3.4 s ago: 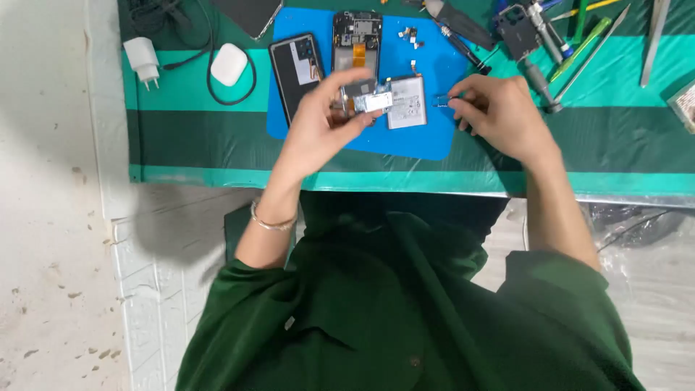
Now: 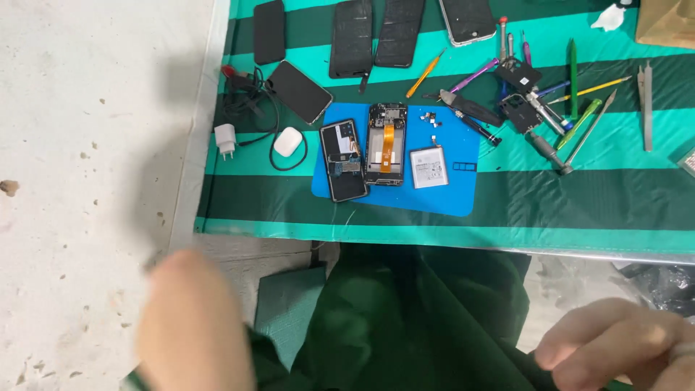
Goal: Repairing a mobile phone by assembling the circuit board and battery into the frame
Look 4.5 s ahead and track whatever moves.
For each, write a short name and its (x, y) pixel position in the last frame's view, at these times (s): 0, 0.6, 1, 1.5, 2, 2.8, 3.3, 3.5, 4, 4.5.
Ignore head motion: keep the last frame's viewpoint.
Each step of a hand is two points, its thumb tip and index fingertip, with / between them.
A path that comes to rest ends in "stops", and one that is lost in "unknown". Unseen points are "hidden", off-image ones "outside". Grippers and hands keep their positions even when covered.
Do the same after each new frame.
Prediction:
blue phone circuit board: (345, 167) (341, 173) (325, 165) (375, 191) (397, 206) (406, 204) (405, 205) (406, 204) (408, 208) (411, 208)
black SIM card tray: (464, 166) (464, 166) (464, 166) (464, 174) (469, 175) (462, 220) (454, 222) (453, 221) (462, 228) (455, 221)
left hand: (128, 217)/(126, 269) (348, 183)/(335, 156) (333, 166)/(325, 161) (382, 201)/(376, 182) (389, 216)/(400, 218) (407, 218)/(404, 199) (409, 215)/(408, 197) (410, 215)/(410, 198) (411, 217)/(406, 199) (414, 220)/(405, 203)
right hand: outside (465, 217)/(451, 200) (467, 187)/(467, 159) (468, 180)/(474, 171) (472, 177)/(478, 173) (466, 218)/(474, 213) (453, 223)/(460, 215) (449, 223)/(457, 215) (471, 237)/(484, 224) (458, 236)/(475, 217)

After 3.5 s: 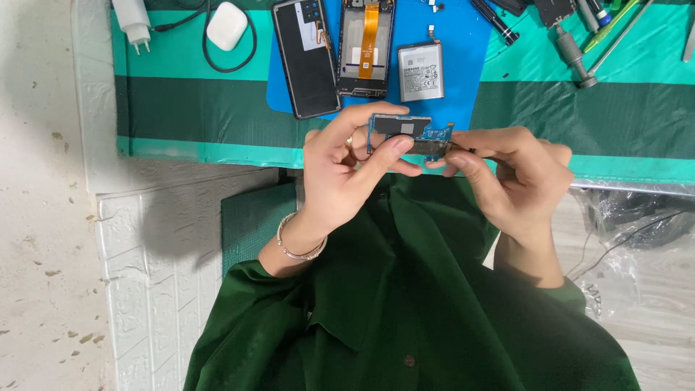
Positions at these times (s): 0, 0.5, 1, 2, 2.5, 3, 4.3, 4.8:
blue phone circuit board: (409, 137) (417, 147) (422, 146) (439, 148) (443, 154) (446, 171) (467, 225) (462, 227)
black SIM card tray: (458, 150) (467, 158) (461, 150) (477, 142) (479, 159) (481, 180) hidden hidden
left hand: (405, 144)/(405, 118) (407, 149)/(401, 121) (410, 152)/(399, 127) (427, 158)/(401, 144) (422, 161)/(397, 145) (426, 181)/(402, 162) (435, 250)/(433, 249) (409, 252)/(434, 251)
right hand: (454, 154)/(465, 142) (478, 171)/(496, 153) (462, 170)/(487, 144) (463, 164)/(543, 117) (482, 177)/(497, 161) (487, 187)/(497, 178) (496, 223)/(500, 207) (484, 230)/(502, 210)

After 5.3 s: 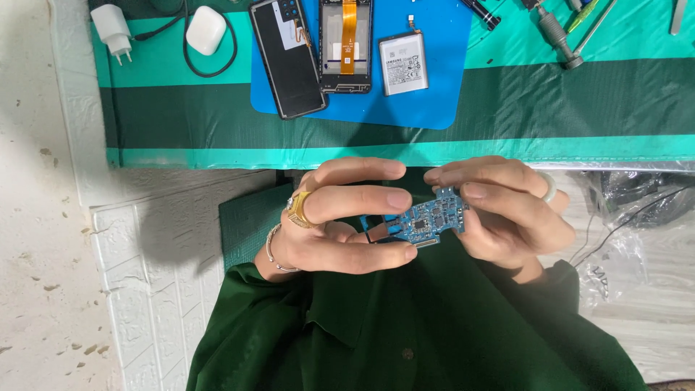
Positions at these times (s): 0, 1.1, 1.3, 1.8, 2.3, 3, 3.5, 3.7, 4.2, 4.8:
blue phone circuit board: (418, 220) (429, 207) (429, 210) (400, 176) (324, 98) (331, 91) (314, 88) (314, 89) (348, 96) (391, 84)
silver Samsung phone battery: (403, 63) (403, 63) (403, 63) (403, 63) (403, 63) (391, 68) (409, 74) (454, 66) (490, 67) (469, 101)
left hand: (396, 235)/(411, 248) (413, 219)/(412, 238) (404, 213)/(398, 224) (389, 181)/(391, 171) (322, 106)/(325, 99) (322, 105)/(318, 82) (304, 101)/(301, 79) (304, 103)/(303, 81) (337, 105)/(337, 83) (394, 110)/(376, 64)
right hand: (459, 211)/(470, 190) (474, 216)/(481, 185) (476, 212)/(486, 187) (433, 174)/(428, 173) (479, 94)/(476, 107) (380, 98)/(402, 58) (416, 103)/(425, 68) (488, 87)/(457, 60) (471, 95)/(478, 62) (454, 109)/(465, 85)

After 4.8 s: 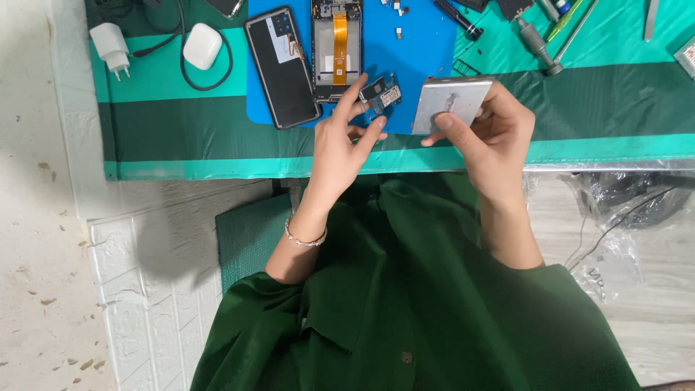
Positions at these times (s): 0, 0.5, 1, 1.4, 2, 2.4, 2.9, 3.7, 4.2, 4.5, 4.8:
blue phone circuit board: (380, 93) (382, 85) (379, 72) stops
silver Samsung phone battery: (451, 106) (465, 84) (381, 142) (385, 155) (405, 139) (419, 133) (413, 134) (413, 129) (413, 123) stops
left hand: (384, 117)/(365, 75) (384, 102)/(361, 58) (391, 189)/(355, 104) (368, 174)/(357, 100) (385, 182)/(352, 90) (402, 191)/(360, 106) (393, 185)/(356, 111) (394, 180)/(359, 109) stops
right hand: (440, 115)/(450, 92) (474, 100)/(481, 58) (404, 168)/(409, 145) (412, 166)/(412, 148) (417, 175)/(431, 147) (431, 170)/(445, 139) (447, 171)/(441, 138) (439, 167)/(434, 135) (435, 164)/(435, 126) stops

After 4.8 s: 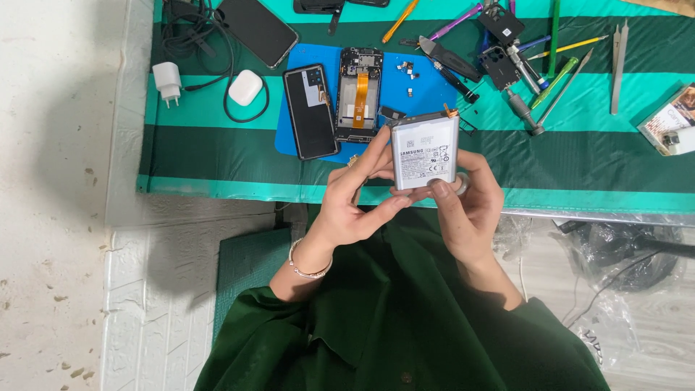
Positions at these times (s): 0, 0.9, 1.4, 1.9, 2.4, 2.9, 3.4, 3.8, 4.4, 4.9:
blue phone circuit board: (392, 114) (392, 114) (392, 114) (392, 114) (405, 122) (411, 110) (420, 30) outside outside outside
silver Samsung phone battery: (425, 151) (257, 125) (268, 126) stops
tiny camera module: (409, 71) (409, 71) (406, 57) (416, 60) (431, 77) (442, 69) (460, 39) outside outside outside
left hand: (406, 198)/(383, 131) (252, 132)/(236, 113) (294, 108)/(287, 94) (393, 133)/(389, 107) (400, 131)/(408, 105) (409, 111)/(410, 111) (407, 48)/(407, 19) outside outside outside
right hand: (438, 184)/(444, 155) (414, 145)/(431, 120) (411, 68)/(421, 57) (416, 68)/(421, 70) (431, 80)/(432, 79) (441, 73)/(438, 73) (458, 48)/(457, 43) outside outside outside

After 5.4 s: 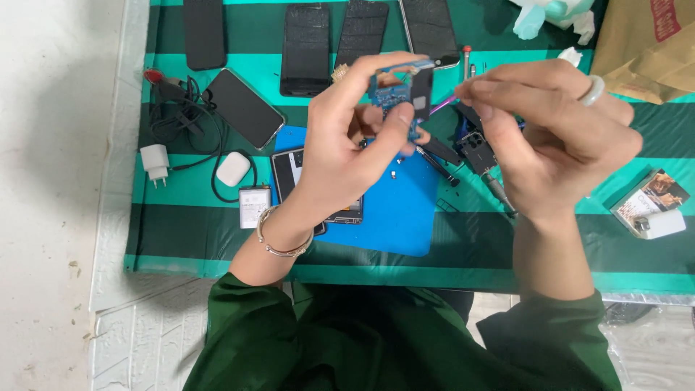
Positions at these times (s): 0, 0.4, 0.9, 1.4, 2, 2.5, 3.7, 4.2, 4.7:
blue phone circuit board: (402, 96) (421, 109) (416, 120) (413, 123) (410, 126) (408, 119) (415, 126) (403, 131) (411, 130)
tiny camera module: (466, 98) (464, 111) (453, 118) (449, 119) (449, 118) (442, 118) (449, 123) (439, 127) (449, 129)
left hand: (411, 108)/(418, 67) (431, 129)/(423, 100) (441, 132)/(430, 106) (438, 128)/(428, 109) (438, 130)/(424, 111) (425, 129)/(412, 109) (435, 129)/(427, 124) (426, 133)/(413, 124) (408, 128)/(421, 112)
right hand: (478, 86)/(480, 90) (468, 107)/(479, 107) (452, 111)/(468, 111) (449, 118)/(467, 111) (452, 118)/(466, 115) (453, 122)/(468, 100) (448, 118)/(470, 126) (440, 127)/(461, 130) (448, 127)/(464, 131)

